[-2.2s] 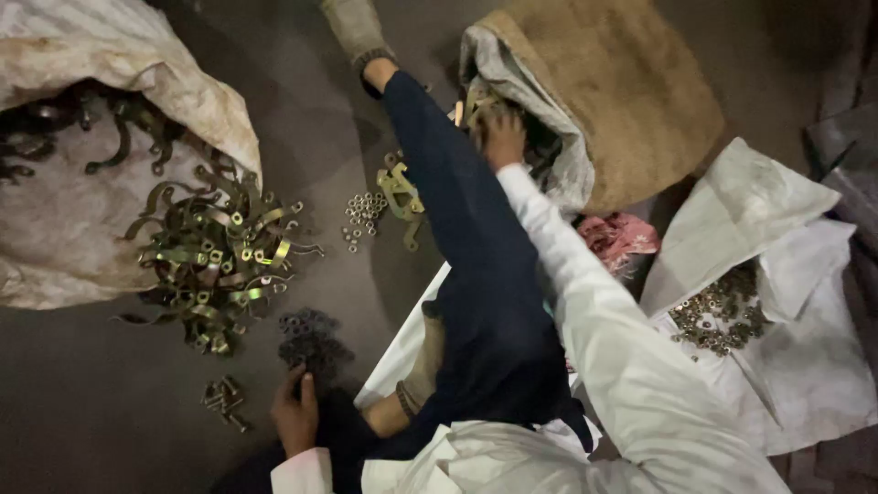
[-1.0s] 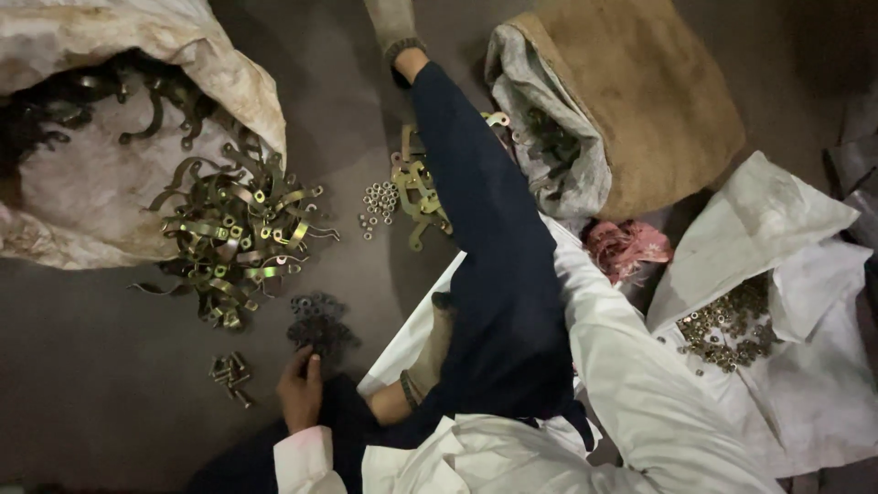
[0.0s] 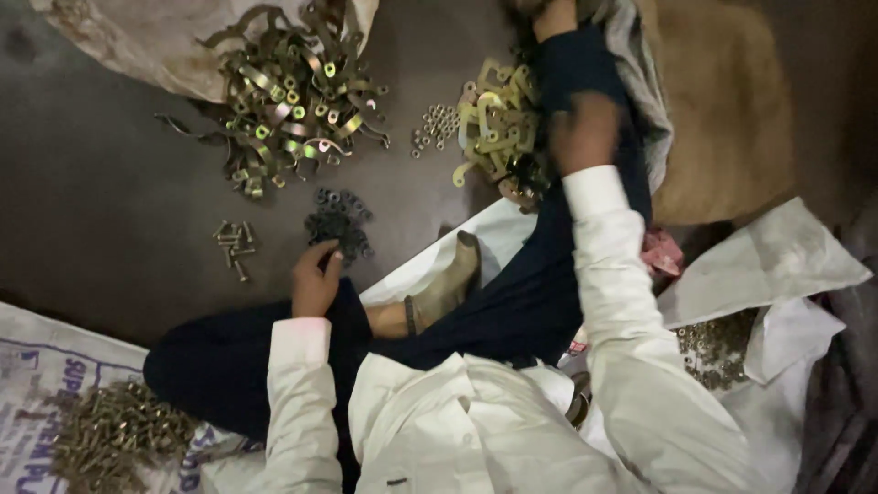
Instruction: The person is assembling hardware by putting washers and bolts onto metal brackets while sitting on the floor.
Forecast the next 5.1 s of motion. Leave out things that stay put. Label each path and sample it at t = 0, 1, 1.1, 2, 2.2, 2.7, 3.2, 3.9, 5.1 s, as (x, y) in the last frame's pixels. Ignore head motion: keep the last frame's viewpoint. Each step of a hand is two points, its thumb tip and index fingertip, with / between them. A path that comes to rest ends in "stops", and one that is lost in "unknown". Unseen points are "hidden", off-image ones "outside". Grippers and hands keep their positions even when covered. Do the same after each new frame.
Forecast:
handful of flat brass brackets: (521, 185) (470, 135) (469, 145) stops
curved brass clamp half: hidden hidden hidden hidden hidden (165, 322) (184, 306) (271, 280) (286, 258)
brass bolt: hidden hidden hidden hidden hidden hidden (254, 267) (263, 268) (256, 248)
left hand: (337, 257)/(331, 246) (272, 281)/(265, 272) (248, 279)/(244, 268) (243, 264)/(234, 254) (300, 261)/(254, 241) (151, 332)/(152, 304) (167, 315)/(174, 288) (264, 285)/(286, 273) (283, 256)/(283, 247)
right hand: (560, 114)/(574, 96) (439, 159)/(465, 134) (388, 184)/(397, 176) (334, 142)/(332, 135) (315, 216)/(319, 213) (234, 294)/(207, 275) (275, 292)/(261, 280) (286, 283)/(281, 277) (336, 284)/(324, 273)

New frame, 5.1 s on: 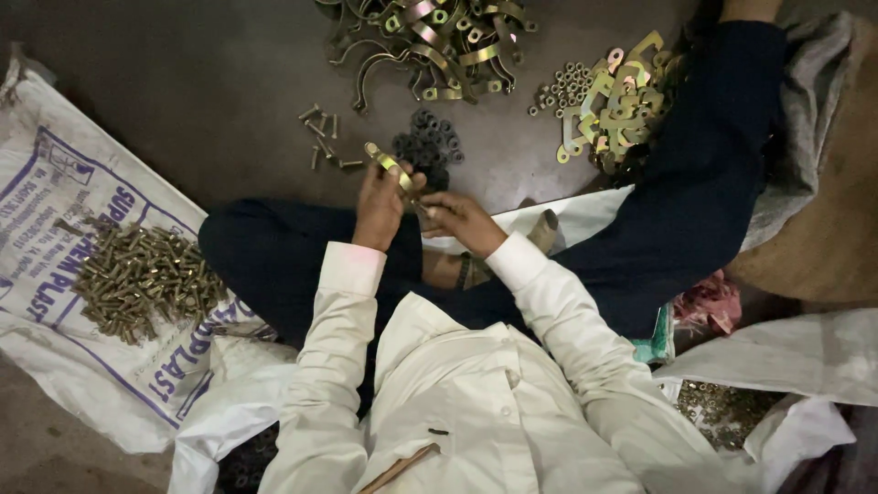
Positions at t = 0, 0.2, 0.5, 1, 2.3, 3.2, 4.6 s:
curved brass clamp half: (394, 173) (397, 169) (391, 163) (394, 173) (402, 194) (405, 189) (412, 194)
brass bolt: (372, 150) (378, 148) (385, 141) (404, 161) (419, 163) (415, 155) (433, 168)
brass bolt: (424, 209) (417, 207) (409, 201) hidden (415, 236) (419, 228) (426, 236)
black rubber washers: hidden hidden (465, 161) (473, 162) (459, 202) (411, 159) (422, 168)
left hand: (393, 170)/(395, 160) (400, 172)/(402, 162) (396, 172)/(395, 161) (387, 184)/(383, 154) (391, 171)/(408, 161) (388, 165)/(406, 161) (409, 172)/(423, 164)
right hand: (430, 219)/(419, 202) (422, 205)/(421, 205) (464, 157)/(470, 146) (473, 161)/(468, 147) (466, 206)/(462, 190) (546, 168)/(541, 169) (618, 117)/(623, 118)

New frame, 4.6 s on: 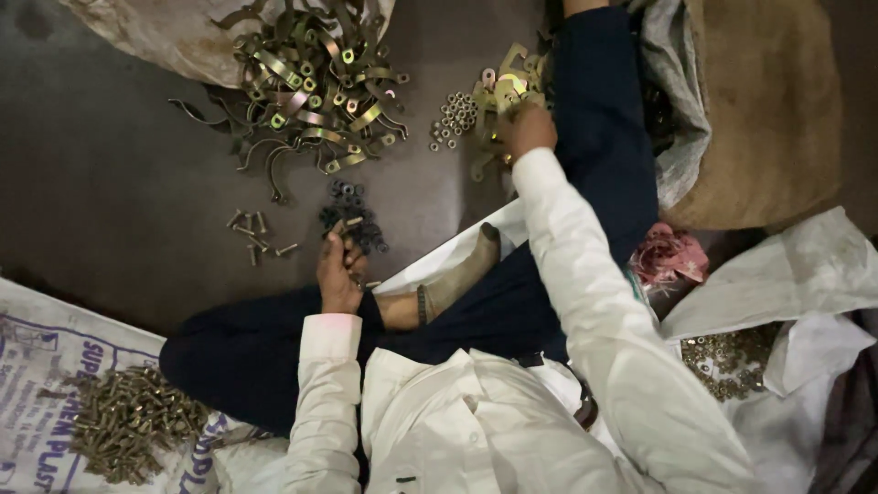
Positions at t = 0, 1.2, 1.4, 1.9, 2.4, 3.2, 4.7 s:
curved brass clamp half: (343, 252) (351, 266) (353, 267) (324, 260) hidden hidden hidden
brass bolt: (353, 222) (351, 229) (360, 228) (310, 224) (333, 223) (369, 220) (327, 218)
brass bolt: (370, 285) (369, 298) (368, 297) (349, 285) (359, 288) (374, 291) hidden
flat hooked brass bracket: (505, 123) (376, 207) (372, 216) (321, 250) (358, 245) (359, 256) (331, 251)
flat hooked brass bracket: hidden (386, 194) (381, 206) (363, 311) (371, 258) (360, 258) (330, 257)
left hand: (331, 235)/(343, 222) (336, 239)/(359, 226) (338, 238)/(360, 229) (292, 245)/(311, 231) (343, 240)/(360, 225) (343, 233)/(359, 225) (306, 237)/(327, 236)
right hand: (500, 115)/(506, 113) (380, 215)/(378, 220) (377, 225)/(375, 229) (377, 310)/(359, 293) (372, 240)/(370, 220) (388, 230)/(379, 222) (359, 292)/(337, 286)

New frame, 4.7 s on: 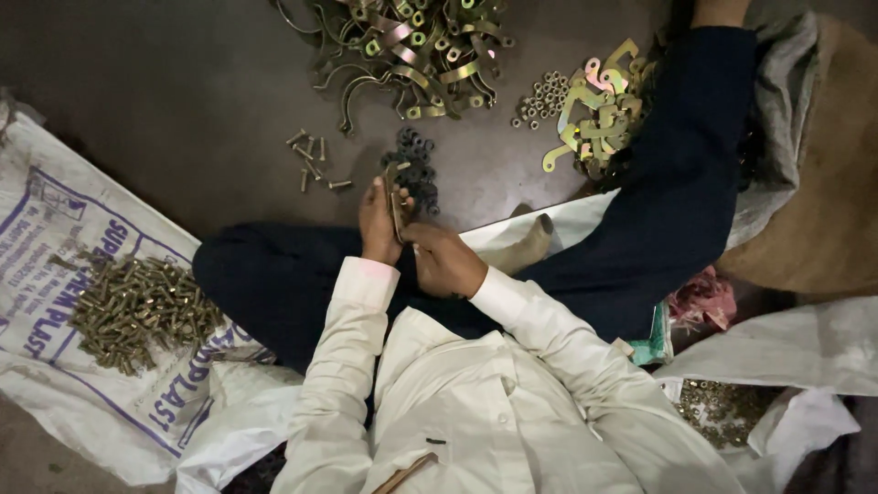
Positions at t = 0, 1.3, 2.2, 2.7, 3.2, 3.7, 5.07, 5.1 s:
curved brass clamp half: hidden hidden (405, 209) (397, 197) (421, 227) (416, 199) (422, 205) (423, 205)
brass bolt: (401, 167) (410, 170) (419, 175) (424, 167) (439, 194) (416, 166) (439, 187) (439, 186)
flat hooked brass bracket: (394, 200) (400, 207) (409, 207) (417, 199) (425, 227) (420, 198) hidden hidden
flat hooked brass bracket: (397, 204) (402, 209) (411, 208) (418, 201) (426, 229) (421, 200) hidden hidden
curved brass clamp half: hidden (444, 125) (425, 205) (441, 198) (437, 224) (425, 196) (444, 209) (445, 207)
small hex nut: hidden hidden hidden hidden hidden (522, 106) (448, 193) (448, 192)
left hand: (376, 179)/(394, 185) (382, 184)/(396, 181) (397, 180)/(415, 172) (372, 181)/(413, 168) (414, 190)/(439, 200) (413, 189)/(425, 174) (449, 226)/(428, 175) (448, 226)/(429, 175)
right hand: (418, 246)/(401, 234) (453, 149)/(447, 129) (433, 214)/(428, 193) (444, 207)/(439, 191) (433, 252)/(433, 185) (506, 137)/(504, 122) (450, 180)/(457, 184) (452, 179)/(459, 184)

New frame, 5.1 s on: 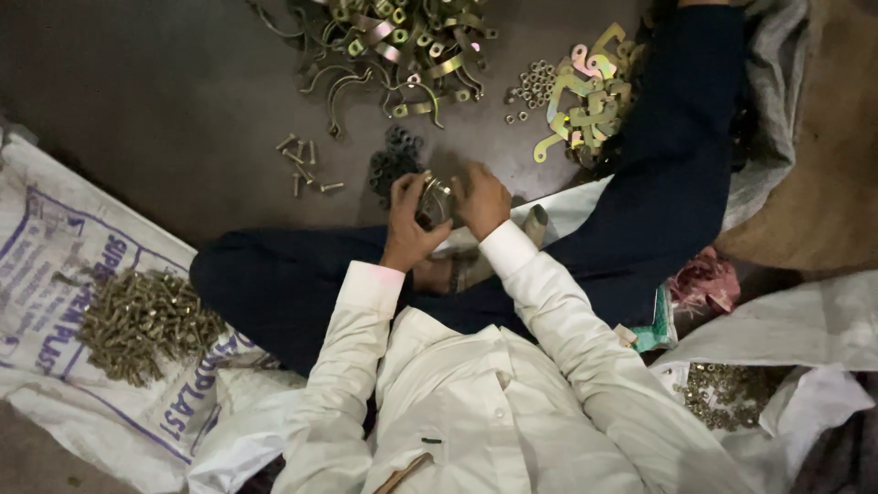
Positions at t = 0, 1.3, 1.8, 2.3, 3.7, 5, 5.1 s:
curved brass clamp half: (421, 203) (417, 200) (395, 189) (394, 184) (383, 183) (451, 187) hidden
brass bolt: (436, 184) (423, 179) (388, 162) (389, 160) (373, 156) hidden hidden
flat hooked brass bracket: hidden hidden (394, 186) (394, 183) (383, 180) (455, 184) hidden
flat hooked brass bracket: hidden hidden (396, 187) (396, 184) (384, 181) (456, 184) hidden
curved brass clamp half: (443, 204) (425, 200) (401, 186) (402, 181) (390, 178) (462, 171) hidden
small hex nut: (446, 189) (430, 181) (389, 162) (390, 159) (373, 155) hidden hidden
small hex nut: hidden hidden (452, 209) (419, 216) (412, 216) hidden hidden
left hand: (447, 224)/(425, 173) (446, 213)/(417, 170) (421, 198)/(396, 165) (420, 200)/(393, 161) (411, 192)/(378, 158) (451, 220)/(453, 196) (467, 242)/(465, 202)
right hand: (449, 176)/(456, 180) (429, 183)/(440, 180) (455, 209)/(455, 202) (425, 233)/(419, 221) (420, 230)/(426, 210) (463, 176)/(465, 158) (476, 169)/(481, 163)

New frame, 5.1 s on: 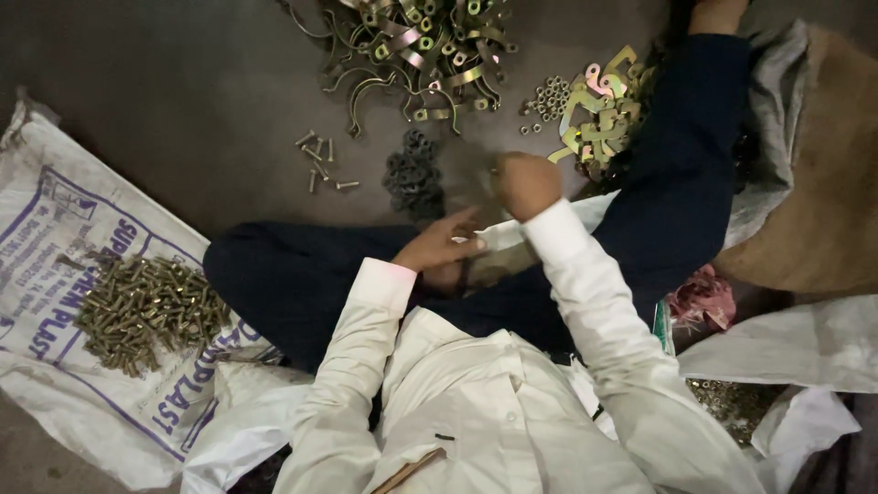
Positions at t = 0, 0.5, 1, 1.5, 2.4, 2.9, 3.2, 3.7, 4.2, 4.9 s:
curved brass clamp half: hidden hidden (459, 133) (463, 158) (469, 193) (451, 192) (411, 182) (388, 177) (386, 182) (403, 185)
brass bolt: hidden hidden hidden (351, 171) (483, 187) (466, 176) (388, 166) (365, 165) (380, 163) (421, 158)
brass bolt: hidden hidden hidden hidden (498, 180) (497, 173) (448, 205) (417, 206) (409, 218) (424, 222)
black rubber washers: hidden hidden hidden hidden hidden hidden hidden (410, 139) (418, 136) (507, 170)
left hand: (478, 247)/(478, 208) (467, 232)/(460, 195) (455, 193)/(425, 155) (467, 236)/(470, 222) (456, 203)/(458, 199) (445, 201)/(450, 207) (416, 183)/(413, 174) (399, 179)/(394, 170) (394, 187)/(394, 172) (416, 177)/(410, 161)
right hand: (492, 175)/(497, 170) (387, 171)/(381, 142) (453, 164)/(447, 141) (364, 194)/(348, 160) (499, 181)/(492, 177) (494, 175)/(495, 173) (453, 202)/(455, 197) (441, 199)/(443, 184) (426, 154)/(408, 133) (508, 149)/(510, 154)

